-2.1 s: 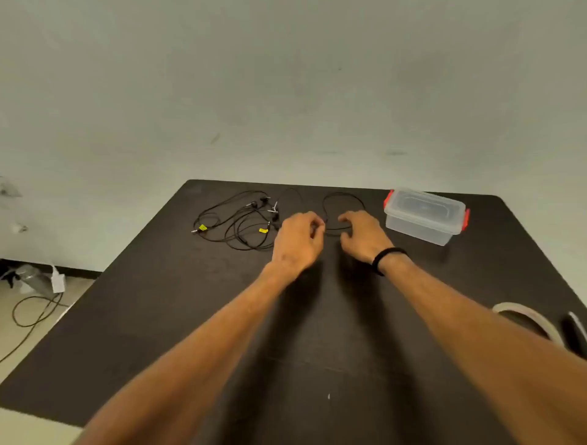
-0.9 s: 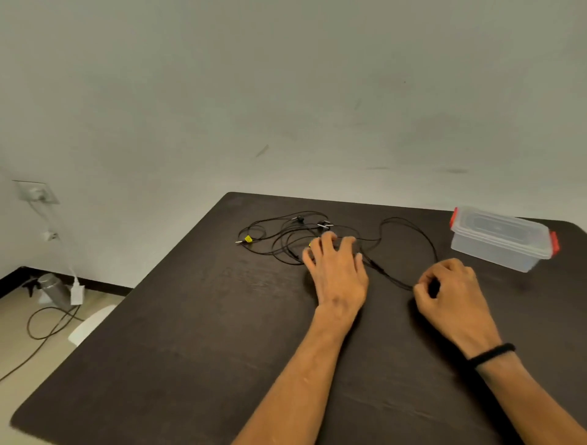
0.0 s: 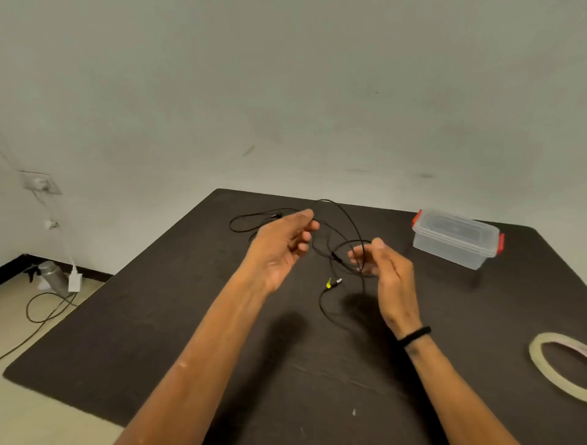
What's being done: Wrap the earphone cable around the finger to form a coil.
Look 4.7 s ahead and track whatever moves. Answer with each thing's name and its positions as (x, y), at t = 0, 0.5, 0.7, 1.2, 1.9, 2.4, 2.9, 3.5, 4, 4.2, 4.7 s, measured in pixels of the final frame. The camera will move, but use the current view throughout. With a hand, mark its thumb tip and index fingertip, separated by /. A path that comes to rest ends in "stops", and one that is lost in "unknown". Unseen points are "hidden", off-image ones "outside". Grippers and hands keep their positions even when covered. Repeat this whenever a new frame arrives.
black wired earphones with yellow tag: (336, 257) (316, 276) (313, 280) (307, 290) (352, 264) (353, 266) (348, 269) (354, 283) (318, 345) (316, 333) (324, 322)
left hand: (312, 217)/(314, 219) (265, 263)/(268, 263) (261, 284)/(264, 280) (199, 307)/(198, 303) (342, 237)/(331, 265) (338, 240)/(318, 268) (343, 246)/(329, 276) (342, 274)/(320, 307) (305, 353)/(292, 360) (310, 340)/(301, 344) (314, 337)/(305, 348)
right hand: (375, 242)/(355, 253) (352, 246)/(355, 267) (297, 314)/(303, 309) (321, 309)/(327, 312) (367, 255)/(355, 286) (381, 264)/(380, 278) (351, 277)/(351, 252) (385, 305)/(379, 300) (382, 357)/(373, 313) (318, 348)/(311, 323) (397, 296)/(383, 299)

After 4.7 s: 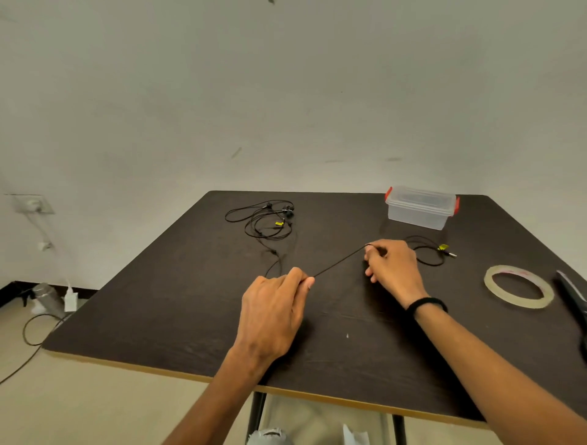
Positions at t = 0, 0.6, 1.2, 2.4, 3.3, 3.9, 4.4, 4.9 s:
black wired earphones with yellow tag: (316, 273) (312, 273) (312, 271) (356, 252) (334, 226) (361, 239) (386, 238) (323, 257)
left hand: (308, 277)/(303, 289) (310, 281)/(306, 281) (305, 278)/(301, 282) (302, 240)/(301, 241) (274, 224)/(260, 239) (303, 217)/(306, 243) (315, 207)/(313, 231) (294, 157)/(323, 203)
right hand: (375, 250)/(364, 256) (318, 274)/(318, 272) (354, 252)/(354, 225) (313, 248)/(307, 234) (370, 224)/(362, 224) (323, 227)/(308, 259) (344, 224)/(335, 230) (295, 179)/(299, 195)

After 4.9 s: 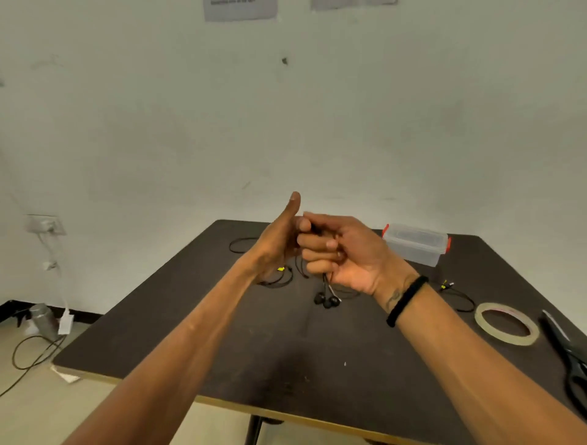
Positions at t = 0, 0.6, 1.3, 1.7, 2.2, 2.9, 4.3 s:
black wired earphones with yellow tag: (325, 286) (302, 231) (348, 280) (385, 266) (378, 273) (351, 271) (371, 278)
left hand: (302, 197)/(326, 238) (228, 197)/(186, 216) (363, 275)/(372, 277) (388, 275)/(366, 290) (376, 261)/(347, 274) (339, 233)/(323, 258) (370, 250)/(346, 269)
right hand: (303, 217)/(306, 230) (358, 234)/(373, 245) (367, 231)/(368, 240) (417, 232)/(417, 240) (392, 236)/(381, 258) (348, 249)/(357, 281) (384, 227)/(351, 273)

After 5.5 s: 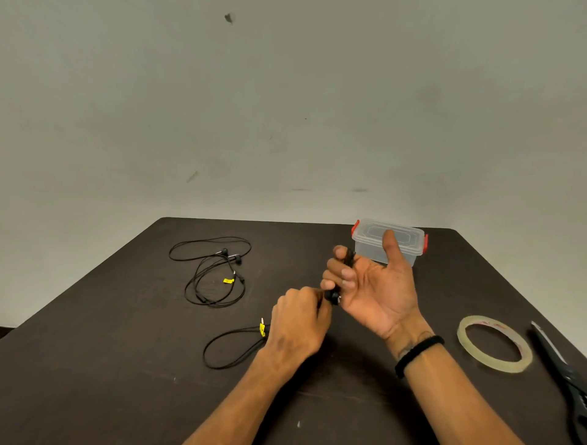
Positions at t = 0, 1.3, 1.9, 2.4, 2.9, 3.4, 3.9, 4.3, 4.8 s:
black wired earphones with yellow tag: (338, 286) (315, 322) (318, 312) (345, 269) (362, 267) (307, 320) (336, 279) (365, 261) (336, 304)
left hand: (325, 296)/(315, 318) (318, 258)/(291, 290) (306, 250)/(279, 289) (331, 291)/(311, 316) (324, 263)/(294, 292) (278, 232)/(261, 272) (314, 296)/(313, 311) (355, 293)/(325, 311) (330, 271)/(311, 277)
right hand: (386, 226)/(339, 255) (323, 249)/(292, 331) (344, 236)/(313, 307) (416, 225)/(335, 239) (402, 228)/(341, 243) (309, 255)/(284, 336) (395, 219)/(323, 255) (419, 221)/(344, 232) (339, 241)/(310, 308)

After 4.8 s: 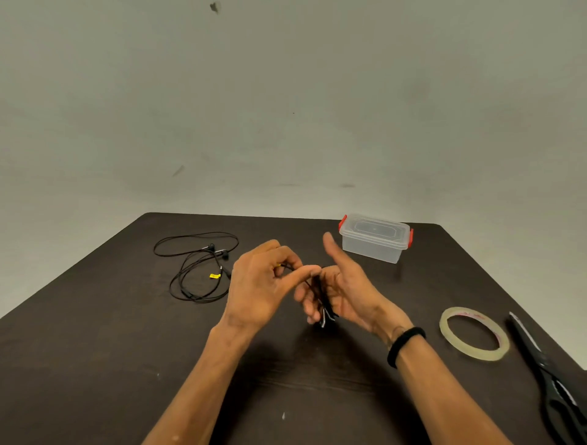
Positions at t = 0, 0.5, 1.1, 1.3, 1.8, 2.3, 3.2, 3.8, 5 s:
black wired earphones with yellow tag: (322, 297) (314, 300) (305, 304) (318, 293) (323, 299) (326, 291) (309, 268) (310, 279) (311, 275)
left hand: (316, 265)/(297, 271) (299, 248)/(286, 250) (316, 265)/(316, 269) (315, 258)/(331, 276) (325, 286)/(329, 293) (317, 274)/(327, 283) (307, 258)/(301, 264) (292, 253)/(294, 249) (305, 266)/(299, 264)
right hand: (325, 235)/(297, 302) (297, 265)/(318, 309) (310, 273)/(334, 292) (325, 262)/(347, 280) (328, 265)/(350, 283) (324, 246)/(349, 284) (323, 256)/(327, 250) (315, 268)/(319, 266) (318, 264)/(327, 264)

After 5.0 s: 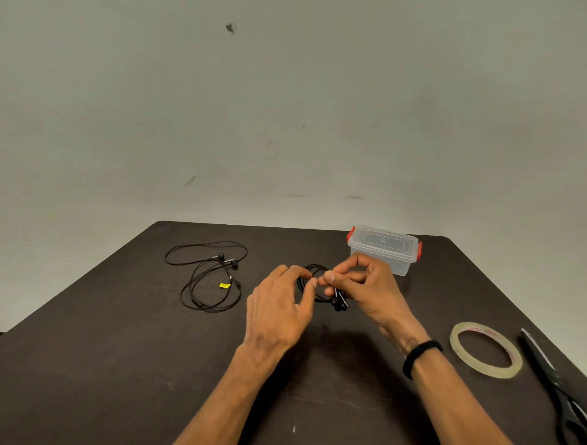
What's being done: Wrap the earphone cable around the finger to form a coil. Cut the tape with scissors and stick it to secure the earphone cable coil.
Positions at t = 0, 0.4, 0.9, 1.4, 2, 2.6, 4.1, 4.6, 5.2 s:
black wired earphones with yellow tag: (321, 287) (319, 288) (323, 289) (328, 305) (330, 293) (327, 291) (303, 331) stops
left hand: (315, 278)/(309, 276) (313, 284)/(304, 275) (307, 282)/(304, 276) (301, 277)/(308, 263) (317, 288)/(324, 284) (320, 294)/(318, 286) (302, 292)/(296, 299) (283, 265)/(285, 284) (387, 353)/(360, 388)
right hand: (328, 276)/(337, 276) (323, 280)/(332, 279) (325, 279)/(335, 278) (332, 293)/(335, 293) (337, 279)/(336, 279) (335, 277)/(338, 275) (324, 291)/(339, 306) (332, 279)/(341, 293) (365, 324)/(371, 335)

